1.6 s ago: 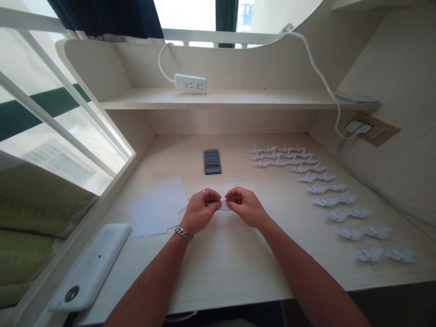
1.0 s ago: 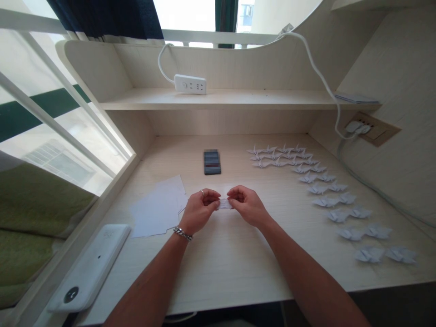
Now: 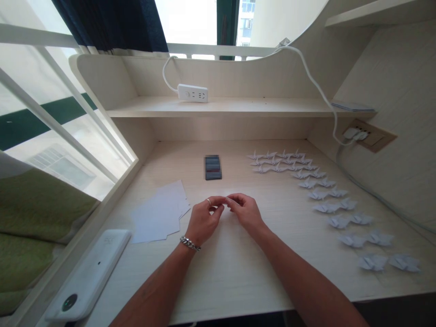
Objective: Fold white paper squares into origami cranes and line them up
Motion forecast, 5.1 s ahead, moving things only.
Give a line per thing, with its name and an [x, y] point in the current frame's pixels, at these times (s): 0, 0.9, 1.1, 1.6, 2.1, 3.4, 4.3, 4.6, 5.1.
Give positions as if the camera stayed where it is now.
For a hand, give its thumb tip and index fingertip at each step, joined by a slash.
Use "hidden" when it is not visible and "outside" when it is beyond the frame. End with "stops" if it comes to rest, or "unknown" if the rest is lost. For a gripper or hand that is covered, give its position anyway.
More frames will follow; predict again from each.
left hand: [223, 205]/[227, 201] [225, 208]/[225, 206] [224, 209]/[224, 208] [223, 210]/[225, 210] [225, 209]/[224, 206] [223, 207]/[220, 206] [220, 205]/[217, 200] [221, 201]/[217, 194] [225, 207]/[222, 198]
right hand: [227, 199]/[226, 199] [224, 207]/[224, 206] [225, 209]/[224, 207] [225, 208]/[225, 208] [227, 209]/[225, 207] [225, 209]/[224, 212] [230, 206]/[228, 210] [231, 198]/[230, 200] [227, 203]/[226, 208]

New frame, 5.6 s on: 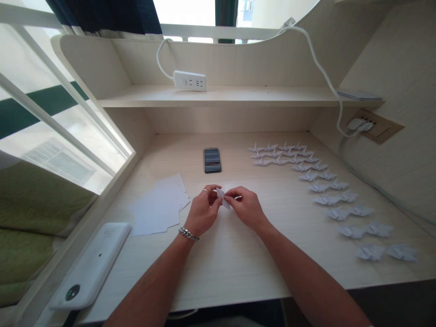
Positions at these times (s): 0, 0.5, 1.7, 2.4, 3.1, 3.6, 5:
partly folded white paper crane: [223, 198] [223, 198] [223, 195] [224, 194] [224, 191] [230, 187] [222, 195]
left hand: [223, 199]/[221, 189] [223, 199]/[223, 189] [222, 198]/[220, 186] [223, 196]/[221, 195] [221, 197]/[225, 195] [228, 199]/[230, 194] [223, 194]/[220, 193]

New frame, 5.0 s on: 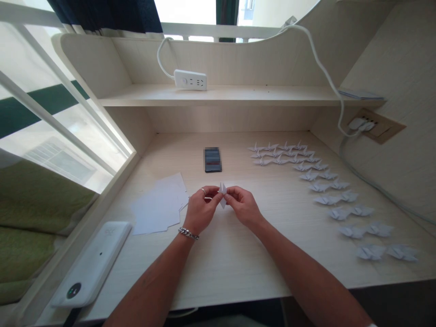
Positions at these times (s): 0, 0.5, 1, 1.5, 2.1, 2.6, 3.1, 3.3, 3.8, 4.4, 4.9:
left hand: [224, 194]/[221, 193] [226, 197]/[223, 201] [228, 200]/[226, 206] [225, 196]/[221, 200] [226, 198]/[222, 202] [229, 201]/[226, 205] [228, 198]/[224, 200] [222, 195]/[220, 197] [223, 201]/[216, 194] [223, 203]/[216, 195] [222, 203]/[217, 198]
right hand: [224, 195]/[222, 194] [224, 194]/[225, 196] [224, 195]/[226, 197] [223, 193]/[224, 198] [220, 202]/[225, 207] [227, 197]/[230, 185] [224, 196]/[226, 201] [217, 196]/[220, 197] [222, 201]/[226, 193] stops

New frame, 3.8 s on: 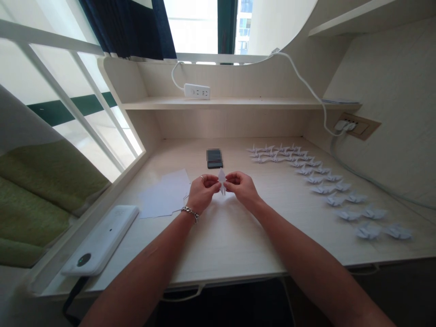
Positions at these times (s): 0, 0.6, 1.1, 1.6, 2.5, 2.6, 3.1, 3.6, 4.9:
right hand: [223, 183]/[227, 178] [222, 184]/[227, 180] [223, 184]/[226, 180] [223, 188]/[223, 184] [224, 187]/[225, 184] [224, 187]/[224, 184] [223, 187]/[224, 184] [222, 187]/[226, 184] [220, 185]/[217, 180]

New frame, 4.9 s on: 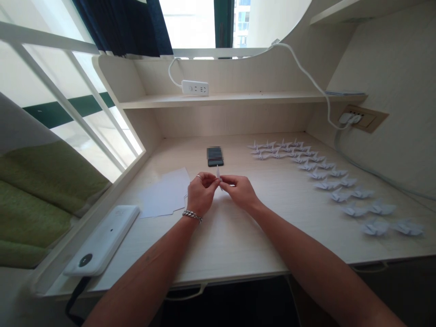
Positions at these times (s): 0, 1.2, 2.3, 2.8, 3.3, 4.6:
partly folded white paper crane: [219, 177] [223, 191] [220, 190] [219, 189] [219, 190] [219, 179]
left hand: [221, 181]/[215, 179] [222, 188]/[221, 186] [220, 183]/[220, 186] [220, 182]/[219, 186] [219, 183]/[219, 187] [221, 181]/[221, 180]
right hand: [219, 183]/[216, 179] [223, 183]/[222, 184] [221, 186]/[221, 187] [221, 184]/[221, 186] [221, 185]/[222, 188] [220, 183]/[220, 178]

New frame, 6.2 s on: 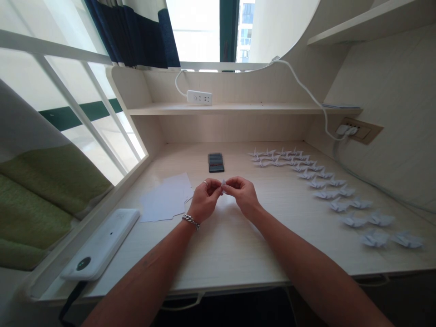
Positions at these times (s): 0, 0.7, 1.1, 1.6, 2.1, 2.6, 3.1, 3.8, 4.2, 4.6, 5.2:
right hand: [222, 186]/[227, 184] [224, 185]/[229, 182] [222, 187]/[226, 183] [224, 186]/[230, 182] [224, 185]/[226, 180] [217, 194]/[220, 188] [220, 188]/[221, 186] [222, 189]/[221, 186] [221, 192]/[224, 185] [222, 190]/[223, 187] [226, 191]/[223, 194]

